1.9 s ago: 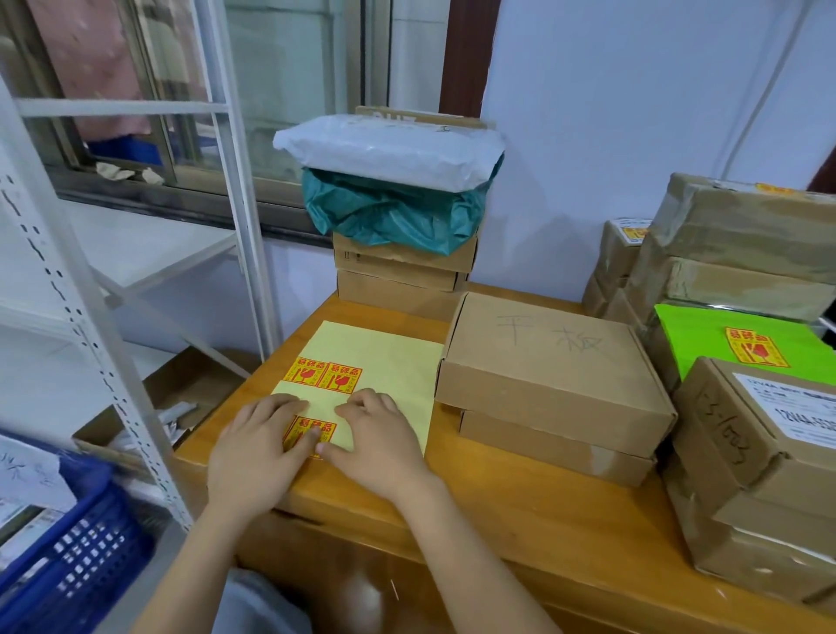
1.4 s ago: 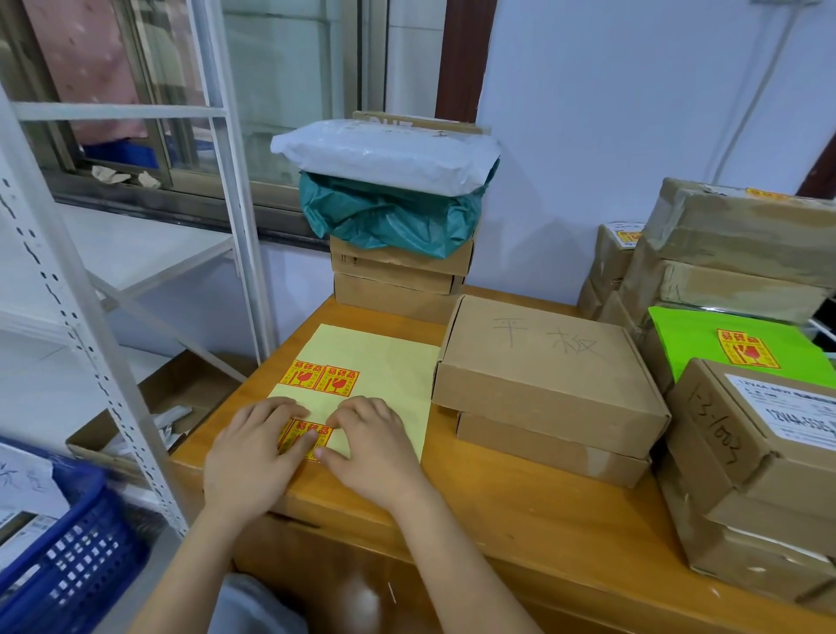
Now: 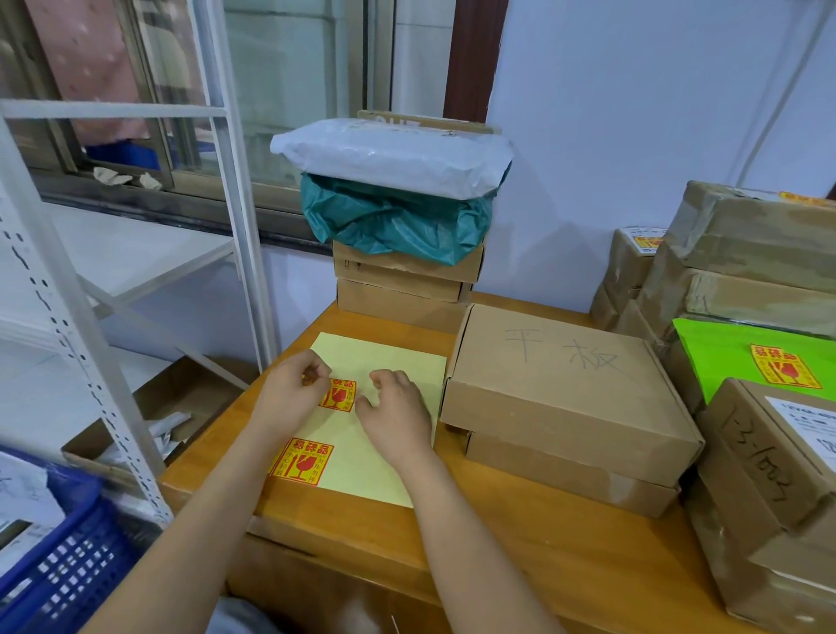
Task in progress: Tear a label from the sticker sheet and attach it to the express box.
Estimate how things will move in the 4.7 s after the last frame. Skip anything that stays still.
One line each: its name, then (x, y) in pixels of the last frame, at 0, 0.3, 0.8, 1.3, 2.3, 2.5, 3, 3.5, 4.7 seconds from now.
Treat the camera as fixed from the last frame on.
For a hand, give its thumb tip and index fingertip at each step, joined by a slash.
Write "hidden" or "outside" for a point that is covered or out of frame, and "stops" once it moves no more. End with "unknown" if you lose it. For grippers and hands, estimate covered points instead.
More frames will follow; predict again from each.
red and yellow fragile sticker: (340, 395) (336, 397) (344, 392) (344, 380) (571, 343) (569, 351) (568, 347) (569, 347) (561, 352)
left hand: (325, 376)/(328, 380) (322, 373)/(328, 379) (308, 363)/(330, 363) (334, 305)/(355, 320) (549, 304)/(555, 329) (554, 319)/(555, 334) (546, 317)/(550, 332) (548, 327)/(549, 323) (549, 342)/(546, 335)
right hand: (357, 391)/(369, 368) (348, 392)/(349, 391) (367, 386)/(369, 387) (362, 379)/(365, 378) (588, 330)/(588, 344) (581, 327)/(587, 346) (577, 327)/(579, 335) (578, 330)/(583, 344) (560, 350)/(574, 364)

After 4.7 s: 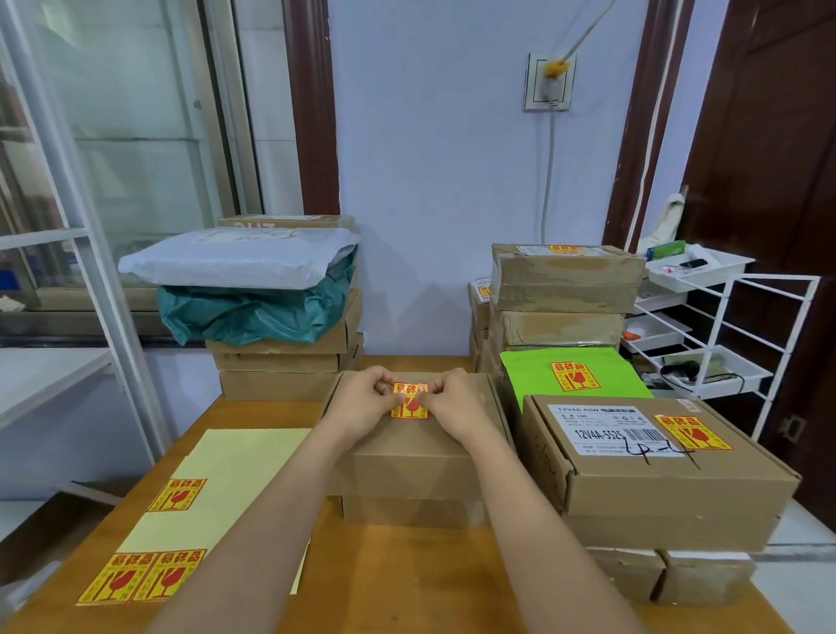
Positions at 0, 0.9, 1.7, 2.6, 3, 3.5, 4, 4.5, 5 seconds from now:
left hand: (402, 394)/(400, 389) (407, 400)/(398, 372) (410, 397)/(393, 368) (402, 389)/(388, 372) (391, 385)/(384, 371) (405, 400)/(396, 377) (396, 393)/(395, 378) (397, 397)/(391, 391) (361, 401)/(327, 394)
right hand: (416, 398)/(425, 409) (417, 394)/(425, 400) (406, 406)/(422, 378) (413, 390)/(426, 377) (433, 395)/(426, 384) (425, 404)/(427, 391) (436, 404)/(429, 380) (434, 407)/(423, 395) (429, 405)/(427, 396)

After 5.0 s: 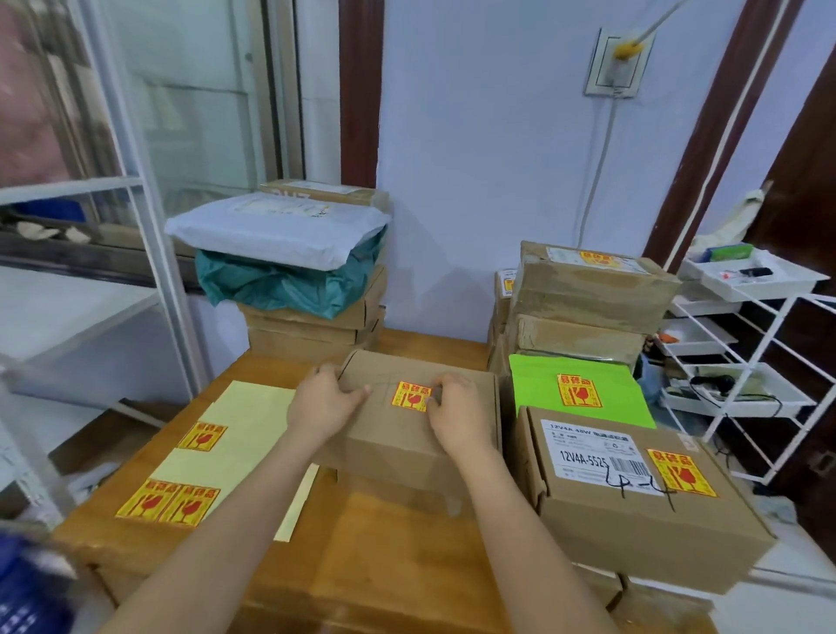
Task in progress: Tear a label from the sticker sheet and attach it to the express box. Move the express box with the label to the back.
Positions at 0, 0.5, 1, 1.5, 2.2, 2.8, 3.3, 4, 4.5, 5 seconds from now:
red and yellow fragile sticker: (413, 396) (405, 391) (409, 349) (414, 339) (426, 347) (432, 331) (431, 328) (429, 320) stops
plain cardboard box with handwritten characters: (408, 422) (395, 415) (398, 375) (404, 360) (410, 357) (423, 336) (421, 332) (418, 316) (413, 314) (414, 305)
left hand: (368, 382)/(339, 369) (354, 380)/(337, 395) (364, 346)/(350, 362) (370, 341)/(358, 356) (382, 332)/(361, 341) (382, 329)/(366, 342) (376, 345)/(353, 358) (417, 387)/(421, 369) (412, 393)/(412, 378) (414, 363)/(406, 341)
right hand: (430, 395)/(431, 386) (444, 402)/(470, 385) (470, 373)/(485, 351) (469, 379)/(470, 351) (454, 390)/(487, 369) (443, 370)/(449, 349) (450, 369)/(454, 346) (442, 363)/(439, 339) (427, 369)/(429, 354) (423, 366)/(431, 345)

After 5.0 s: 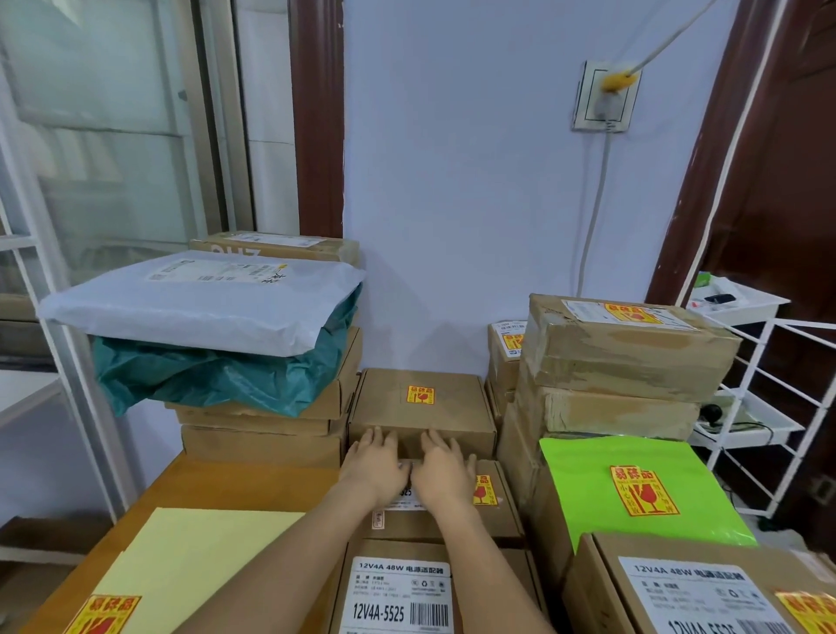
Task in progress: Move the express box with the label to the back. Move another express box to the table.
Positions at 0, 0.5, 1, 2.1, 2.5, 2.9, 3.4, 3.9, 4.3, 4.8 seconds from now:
plain cardboard box with handwritten characters: (422, 409) (419, 441) stops
small cardboard box with barcode label: (436, 497) (436, 497) (431, 554) (413, 480) (423, 457) (423, 415) (416, 391) (419, 382) (415, 373) (414, 375)
left hand: (406, 454)/(392, 422) (400, 465)/(384, 437) (375, 516)/(360, 509) (354, 467)/(331, 457) (357, 432)/(347, 443) (369, 416)/(344, 415) (391, 421)/(348, 390) (391, 411)/(364, 376) (387, 401)/(360, 370) (391, 414)/(370, 376)
right hand: (418, 457)/(425, 426) (445, 463)/(451, 446) (478, 540)/(500, 521) (471, 469)/(505, 436) (473, 461)/(508, 427) (463, 440)/(488, 412) (458, 411)/(472, 387) (461, 390)/(472, 380) (451, 390)/(471, 370) (446, 397)/(473, 375)

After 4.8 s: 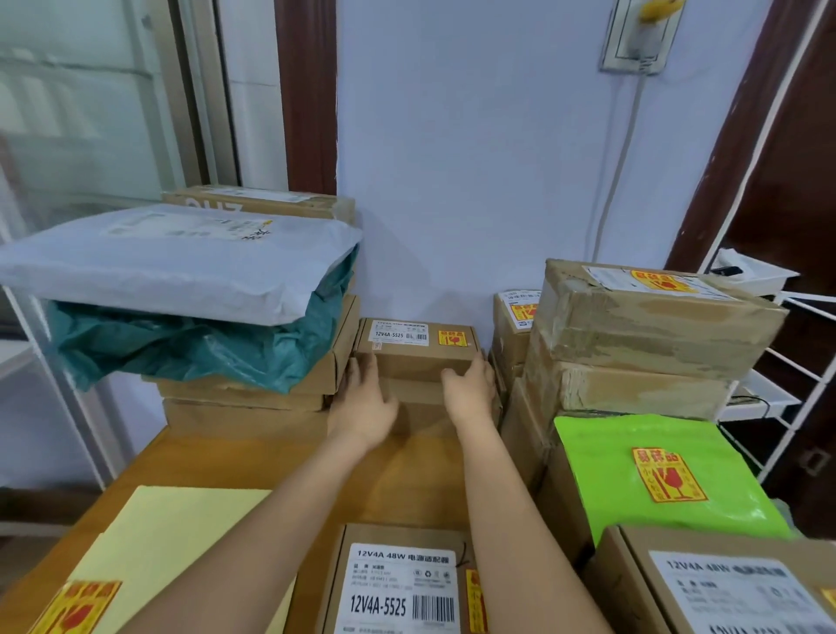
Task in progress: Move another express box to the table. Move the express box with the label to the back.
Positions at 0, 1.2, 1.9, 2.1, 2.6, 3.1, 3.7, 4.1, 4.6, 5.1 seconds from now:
small cardboard box with barcode label: (417, 348) (431, 373) stops
labeled cardboard box marked 2-3: (418, 588) (428, 578) (429, 575) (427, 561) (423, 501) (443, 397) (440, 358) (435, 350) (434, 336) (424, 334)
left hand: (391, 390)/(368, 348) (352, 591)/(346, 538) (328, 596)/(329, 568) (322, 586)/(328, 549) (329, 526)/(317, 477) (358, 409)/(357, 408) (375, 363)/(344, 367) (365, 358)/(348, 361) (379, 343)/(386, 357) (381, 331)/(386, 348)
right hand: (450, 371)/(478, 348) (522, 610)/(532, 544) outside/(554, 579) outside/(547, 570) (502, 555)/(547, 493) (520, 415)/(558, 390) (514, 378)/(539, 364) (503, 363)/(529, 352) (493, 346)/(516, 337) (479, 345)/(505, 336)

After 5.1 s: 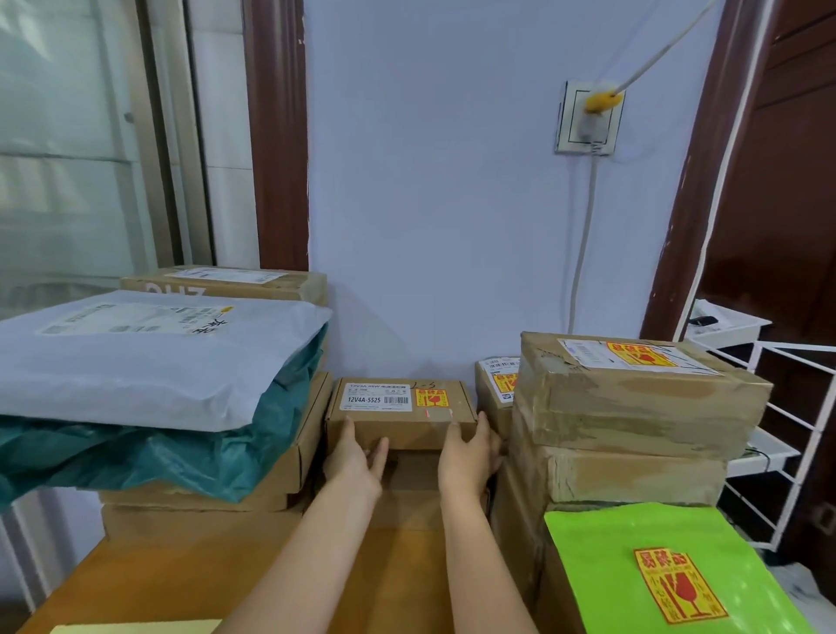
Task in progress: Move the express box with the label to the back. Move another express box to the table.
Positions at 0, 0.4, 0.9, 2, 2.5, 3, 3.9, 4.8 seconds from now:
labeled cardboard box marked 4-4: outside outside outside outside outside outside outside (615, 610)
left hand: (354, 412)/(360, 429) (364, 416)/(367, 424) (384, 453)/(388, 452) outside outside outside outside outside
right hand: (459, 422)/(487, 409) (442, 424)/(483, 398) (432, 459)/(464, 430) outside outside outside outside outside

